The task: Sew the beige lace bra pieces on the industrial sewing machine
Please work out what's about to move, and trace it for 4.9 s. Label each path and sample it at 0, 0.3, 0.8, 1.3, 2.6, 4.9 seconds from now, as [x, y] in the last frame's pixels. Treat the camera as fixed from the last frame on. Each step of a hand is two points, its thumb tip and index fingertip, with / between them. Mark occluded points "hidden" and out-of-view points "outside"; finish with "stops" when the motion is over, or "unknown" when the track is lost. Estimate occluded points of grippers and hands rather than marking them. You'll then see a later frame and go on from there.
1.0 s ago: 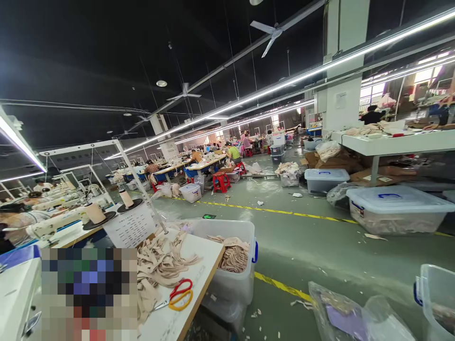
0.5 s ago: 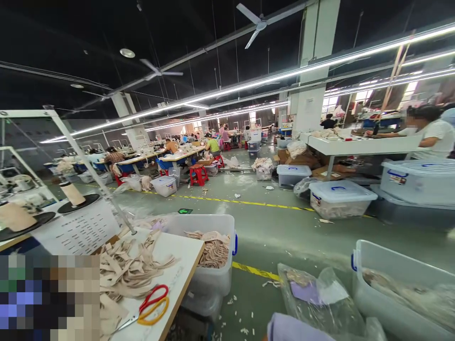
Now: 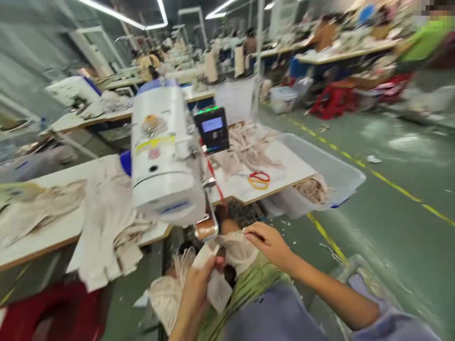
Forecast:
beige lace bra piece: [233, 258] [217, 260] [218, 253] [219, 252] [219, 245] [216, 242]
left hand: [214, 256]/[216, 263] [215, 256]/[217, 254] [220, 260]/[221, 253] [222, 258]/[224, 254] [225, 255]/[228, 254] [207, 251]/[206, 232]
right hand: [241, 238]/[238, 240] [221, 261]/[218, 265] [224, 261]/[223, 261] [226, 260]/[228, 262] [228, 258]/[227, 261] [212, 224]/[206, 228]

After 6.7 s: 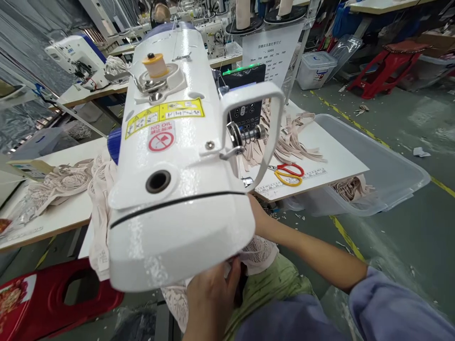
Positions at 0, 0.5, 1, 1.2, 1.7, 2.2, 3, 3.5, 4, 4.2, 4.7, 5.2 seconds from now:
beige lace bra piece: [256, 256] [253, 253] [252, 256] [241, 257] [272, 274] [244, 271] [241, 261] [244, 265] [247, 270] [249, 272] [241, 275] [236, 278]
red and yellow scissors: [286, 173] [286, 173] [286, 173] [286, 173] [286, 173] [286, 173] [286, 173] [284, 172] [302, 234] [294, 285] [272, 281] [269, 290]
left hand: [228, 259]/[222, 233] [225, 259]/[221, 235] [226, 260]/[211, 238] [242, 271]/[213, 246] [238, 312]/[243, 290] [238, 273]/[239, 290] [238, 268]/[242, 283] unknown

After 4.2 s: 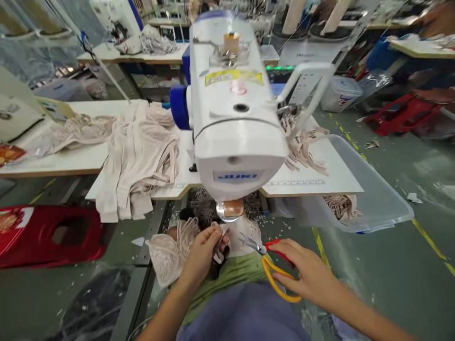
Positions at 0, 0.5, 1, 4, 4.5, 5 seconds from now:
beige lace bra piece: [240, 236] [233, 237] [229, 237] [244, 229] [245, 229] [245, 222]
red and yellow scissors: [272, 261] [255, 253] [253, 258] [283, 161] stops
left hand: [226, 227]/[224, 239] [222, 240]/[223, 247] [217, 229]/[216, 244] [228, 231]/[227, 208] [228, 230]/[228, 208] [223, 230]/[223, 210]
right hand: [279, 271]/[267, 250] [257, 259]/[247, 245] [253, 269]/[243, 247] unknown

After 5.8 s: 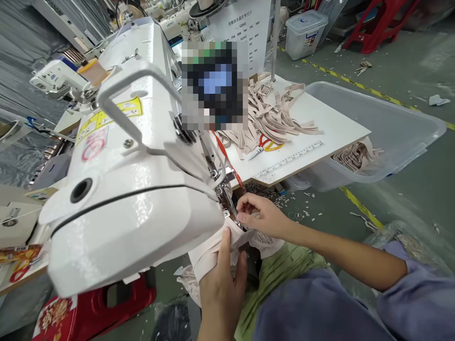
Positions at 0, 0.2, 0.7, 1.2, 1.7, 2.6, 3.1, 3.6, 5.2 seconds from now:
beige lace bra piece: [238, 242] [242, 239] [246, 247] [284, 248] [268, 254] [270, 237] [237, 236] [246, 233] hidden
beige lace bra piece: [188, 282] [188, 282] [188, 282] [188, 282] [188, 282] [188, 282] [188, 282] [190, 301] [265, 246]
left hand: [237, 254]/[225, 229] [237, 254]/[209, 230] [244, 255]/[214, 234] [259, 284]/[260, 263] [258, 276]/[266, 287] [248, 257]/[248, 245] [248, 241]/[244, 236] [208, 310]/[215, 332] [244, 240]/[242, 223]
right hand: [236, 217]/[239, 213] [238, 223]/[241, 217] [239, 233]/[241, 221] [274, 247]/[277, 256] [276, 264]/[278, 271] [367, 216]/[361, 214] [259, 240]/[250, 228] [237, 301]/[220, 270] [254, 175]/[257, 181]

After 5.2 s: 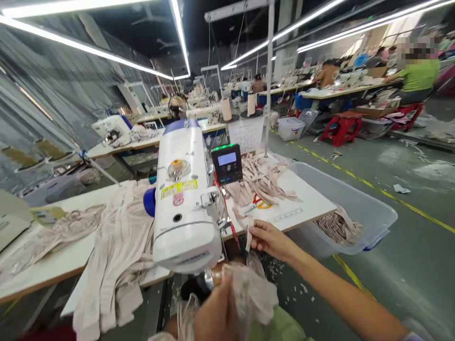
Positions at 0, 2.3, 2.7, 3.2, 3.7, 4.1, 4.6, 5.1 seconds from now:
beige lace bra piece: [249, 294] [229, 303] [231, 292] [232, 292] [232, 289] [236, 281] [237, 277] [239, 276]
beige bra strap: [249, 240] hidden hidden [222, 267] [216, 271] hidden hidden hidden
left hand: [232, 288]/[232, 271] [218, 283]/[222, 273] [213, 285]/[218, 278] [216, 283]/[220, 277] [220, 292]/[209, 277] [237, 292]/[229, 269] [233, 288]/[226, 268] [232, 291]/[227, 267]
right hand: [246, 226]/[248, 231] [217, 245]/[221, 247] [216, 244]/[212, 241] [216, 244]/[213, 240] [220, 244]/[220, 242] [220, 243]/[218, 243] [219, 240]/[214, 240] [219, 241]/[215, 240]

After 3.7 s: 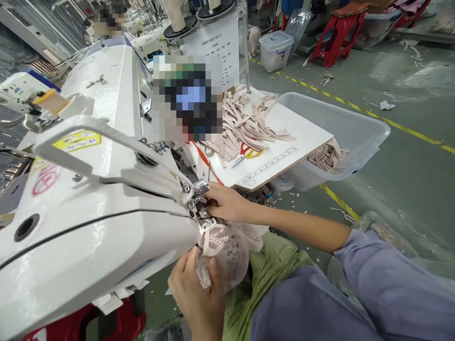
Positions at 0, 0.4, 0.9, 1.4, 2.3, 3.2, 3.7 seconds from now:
beige lace bra piece: [227, 252] [231, 243] [233, 239] [235, 237] [226, 250] [220, 259] [211, 276]
beige bra strap: [207, 239] hidden hidden hidden hidden hidden [253, 313]
left hand: [214, 259]/[200, 247] [234, 251]/[221, 234] [229, 249]/[218, 233] [229, 251]/[218, 231] [194, 254]/[197, 246] [197, 250]/[197, 254] [195, 273]/[202, 290]
right hand: [207, 209]/[206, 208] [207, 208]/[204, 209] [206, 205]/[199, 207] [206, 206]/[200, 207] [201, 206]/[196, 205] [200, 208]/[203, 210] outside

